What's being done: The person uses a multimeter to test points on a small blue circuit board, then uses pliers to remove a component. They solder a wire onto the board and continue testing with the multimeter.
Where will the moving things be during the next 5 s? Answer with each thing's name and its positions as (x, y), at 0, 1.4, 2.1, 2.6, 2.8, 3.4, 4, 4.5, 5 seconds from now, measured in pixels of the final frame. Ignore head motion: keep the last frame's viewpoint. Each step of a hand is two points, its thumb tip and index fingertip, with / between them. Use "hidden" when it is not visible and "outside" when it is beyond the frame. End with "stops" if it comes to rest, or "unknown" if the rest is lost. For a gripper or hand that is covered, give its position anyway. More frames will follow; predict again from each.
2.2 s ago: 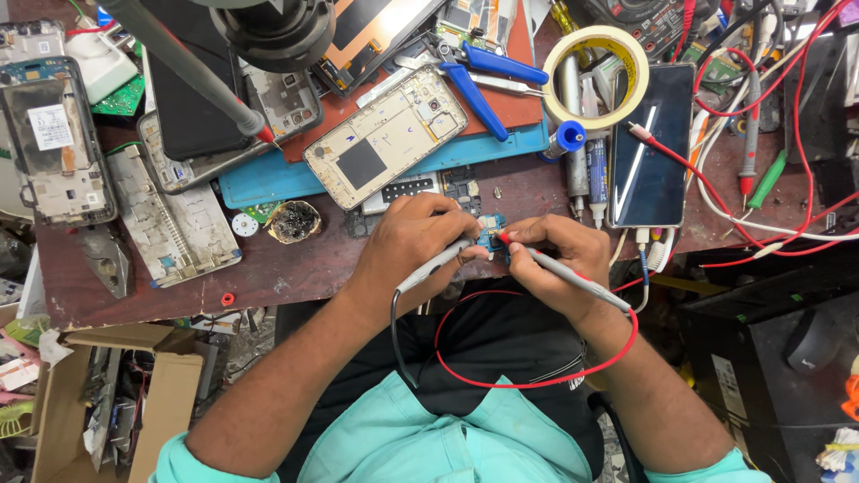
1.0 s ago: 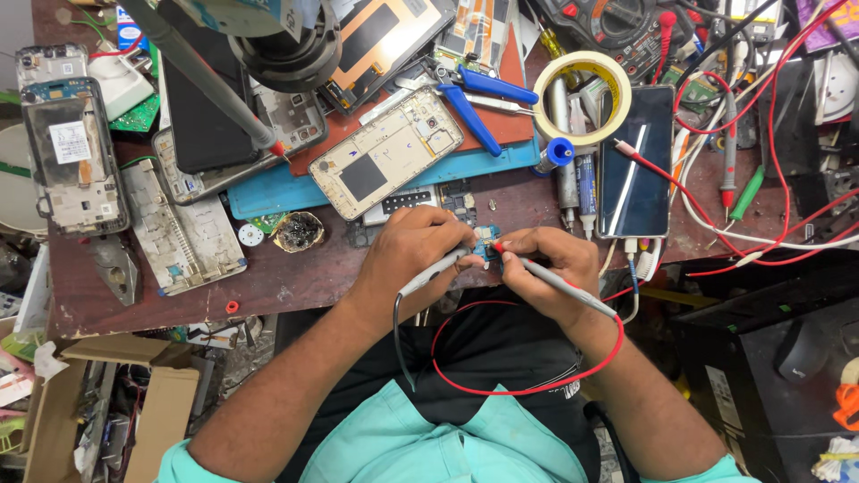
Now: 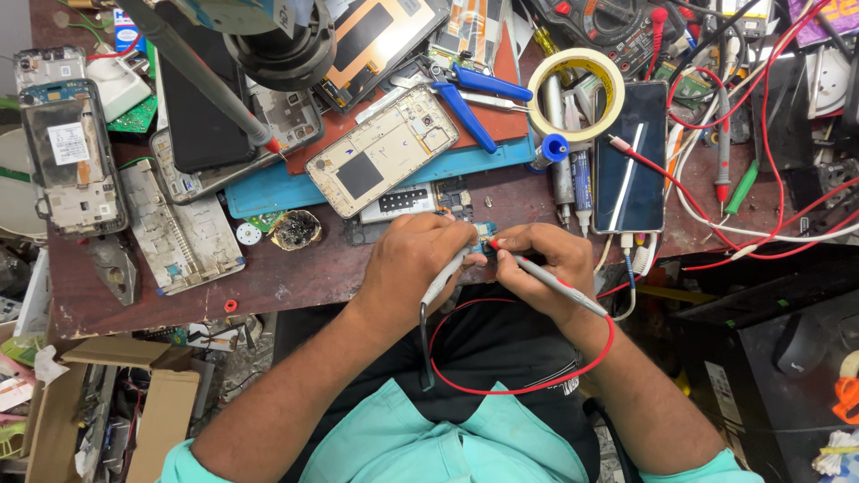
grey multimeter probe with red lead: (549, 279) (503, 390) (412, 245) (431, 246) (435, 249) (439, 253) (444, 251) stops
grey multimeter probe with black lead: (446, 275) (475, 370) (556, 273) (552, 289) (554, 285) (554, 286) (555, 284) (538, 296) (536, 297)
left hand: (482, 259)/(470, 239) (503, 364)/(475, 267) (460, 241)/(464, 219) (469, 251)/(460, 239) (472, 251)/(462, 239) (468, 251)/(463, 241) (467, 250)/(471, 241) (455, 251)/(468, 243) (463, 249)/(471, 239)
right hand: (503, 253)/(506, 244) (492, 319)/(472, 293) (516, 243)/(513, 226) (504, 259)/(509, 244) (504, 258)/(508, 246) (503, 260)/(505, 247) (503, 261)/(506, 248) (494, 269)/(497, 251) (492, 265)/(496, 251)

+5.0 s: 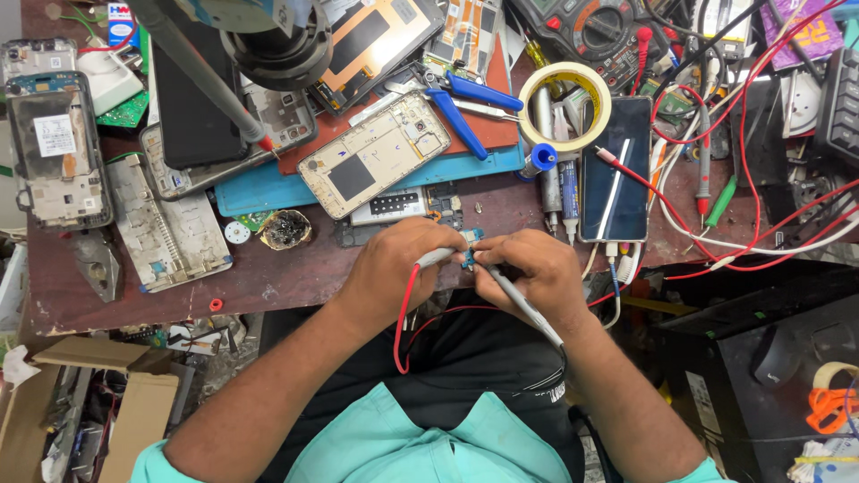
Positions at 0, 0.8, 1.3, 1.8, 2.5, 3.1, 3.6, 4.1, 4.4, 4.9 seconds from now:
grey multimeter probe with red lead: (436, 256) (428, 235) (413, 236) (414, 236) (420, 237) stops
grey multimeter probe with black lead: (522, 303) (528, 298) (544, 289) (536, 295) (532, 297) stops

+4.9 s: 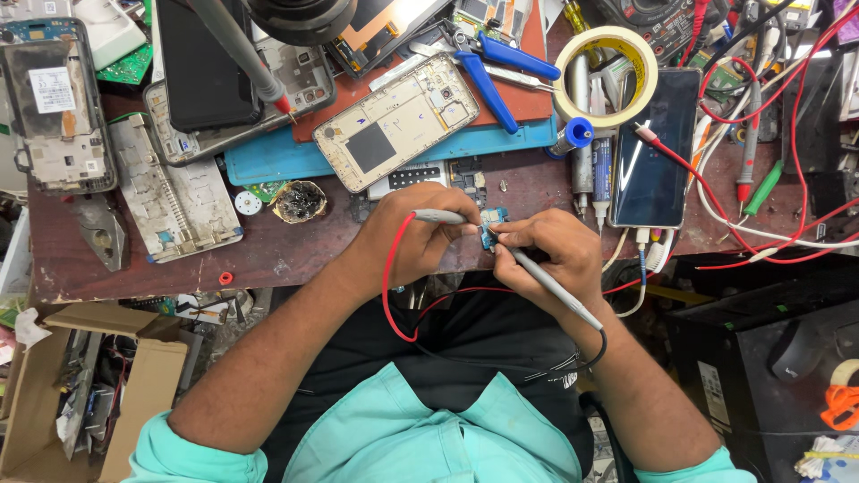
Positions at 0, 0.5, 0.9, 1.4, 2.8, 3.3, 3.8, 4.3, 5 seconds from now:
grey multimeter probe with red lead: (443, 216) (445, 216) (445, 216) (440, 212) (439, 252) (440, 260) stops
grey multimeter probe with black lead: (552, 284) (552, 283) (553, 284) (571, 271) (570, 271) (570, 259) (579, 193) (573, 196) (565, 204)
left hand: (473, 231)/(469, 218) (474, 232)/(470, 220) (473, 230)/(470, 220) (474, 229)/(470, 214) (456, 250)/(474, 237) (462, 250)/(474, 242) stops
right hand: (501, 249)/(507, 240) (502, 248)/(508, 240) (503, 248)/(508, 239) (513, 236)/(517, 233) (512, 237)/(519, 234) (512, 237)/(514, 221) (509, 210)/(507, 206) (506, 212)/(506, 210) (503, 217)/(502, 214)

